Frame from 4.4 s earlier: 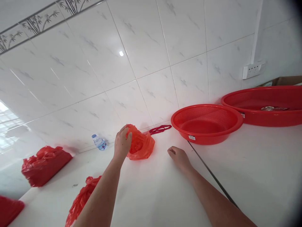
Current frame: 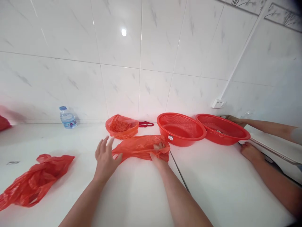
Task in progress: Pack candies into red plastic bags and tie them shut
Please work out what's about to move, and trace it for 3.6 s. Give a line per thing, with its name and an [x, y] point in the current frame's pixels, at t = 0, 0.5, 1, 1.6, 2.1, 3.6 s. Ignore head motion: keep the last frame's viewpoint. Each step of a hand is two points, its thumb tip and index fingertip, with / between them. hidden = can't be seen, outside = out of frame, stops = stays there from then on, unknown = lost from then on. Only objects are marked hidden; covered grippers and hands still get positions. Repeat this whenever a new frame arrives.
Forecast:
thin red plastic bag: [141, 148] [127, 157] [128, 153] [131, 153] [134, 150] [122, 170]
left hand: [120, 152]/[114, 138] [104, 158]/[111, 148] [106, 161]/[110, 147] [124, 156]/[128, 158] [129, 158]/[127, 157] unknown
right hand: [151, 147]/[151, 141] [138, 163]/[134, 156] [139, 156]/[138, 152] [150, 152]/[146, 149] [158, 150]/[156, 144] [135, 160]/[138, 162]

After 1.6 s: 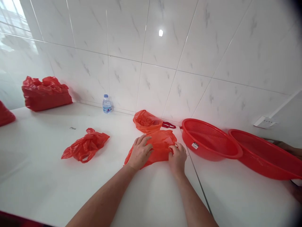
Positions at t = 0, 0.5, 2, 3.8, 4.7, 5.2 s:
thin red plastic bag: [155, 148] [158, 146] [145, 160] [156, 150] [178, 124] [181, 125]
right hand: [173, 152]/[168, 148] [180, 153]/[179, 147] [158, 155]/[160, 158] [157, 157]/[157, 145] [174, 127]/[179, 125] [177, 125]/[180, 125]

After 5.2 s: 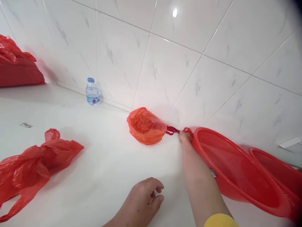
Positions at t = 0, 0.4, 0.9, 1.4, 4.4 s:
left hand: [157, 197]/[162, 195] [156, 192]/[162, 189] [157, 195]/[163, 190] [157, 194]/[163, 189] outside

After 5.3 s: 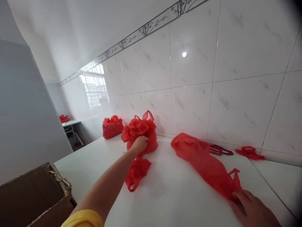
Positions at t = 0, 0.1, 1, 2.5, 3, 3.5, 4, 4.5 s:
red handled bag stuffed with bags: [142, 134] [148, 134] [164, 131] stops
red plastic bag with handles: [217, 173] [216, 174] [204, 179] [217, 198] [239, 218] outside [245, 209] [219, 202]
left hand: [149, 142]/[147, 143] [155, 142]/[153, 143] [205, 192]/[194, 167] [191, 186]/[183, 181] [195, 195]/[192, 186] [211, 206]/[213, 202] [207, 193]/[201, 175] [186, 179]/[189, 180]
right hand: [231, 200]/[231, 198] [231, 200]/[230, 198] [228, 216]/[230, 226] [250, 214]/[238, 209] unknown

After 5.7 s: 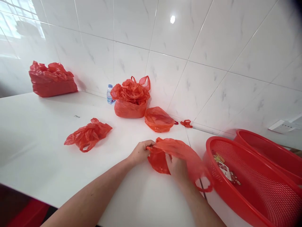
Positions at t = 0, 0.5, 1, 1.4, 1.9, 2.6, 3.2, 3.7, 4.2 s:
red plastic bag with handles: [175, 156] [168, 154] [162, 152] [160, 153] [162, 154] [163, 159] [158, 163] [165, 164] [166, 158]
left hand: [152, 152]/[158, 150] [145, 139]/[143, 129] [154, 149]/[156, 141] [147, 161]/[154, 143] [160, 157]/[163, 154] [155, 169]/[160, 153] [140, 141]/[143, 141] [158, 177]/[164, 156] [160, 165]/[158, 148]

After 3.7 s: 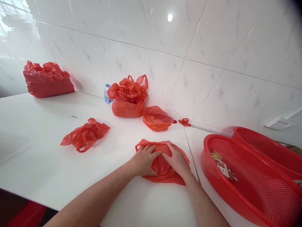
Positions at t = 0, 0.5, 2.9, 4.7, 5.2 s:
red plastic bag with handles: [163, 162] [163, 157] [159, 152] [157, 148] [154, 147]
bunch of wrapped candies: [222, 165] [222, 165] [207, 144] [156, 146] [156, 146]
left hand: [156, 175]/[162, 154] [157, 163]/[156, 147] [141, 134]/[140, 133] stops
right hand: [165, 152]/[167, 142] [174, 148]/[170, 148] [197, 151]/[194, 139] [214, 147]/[215, 144] [168, 160]/[163, 144]

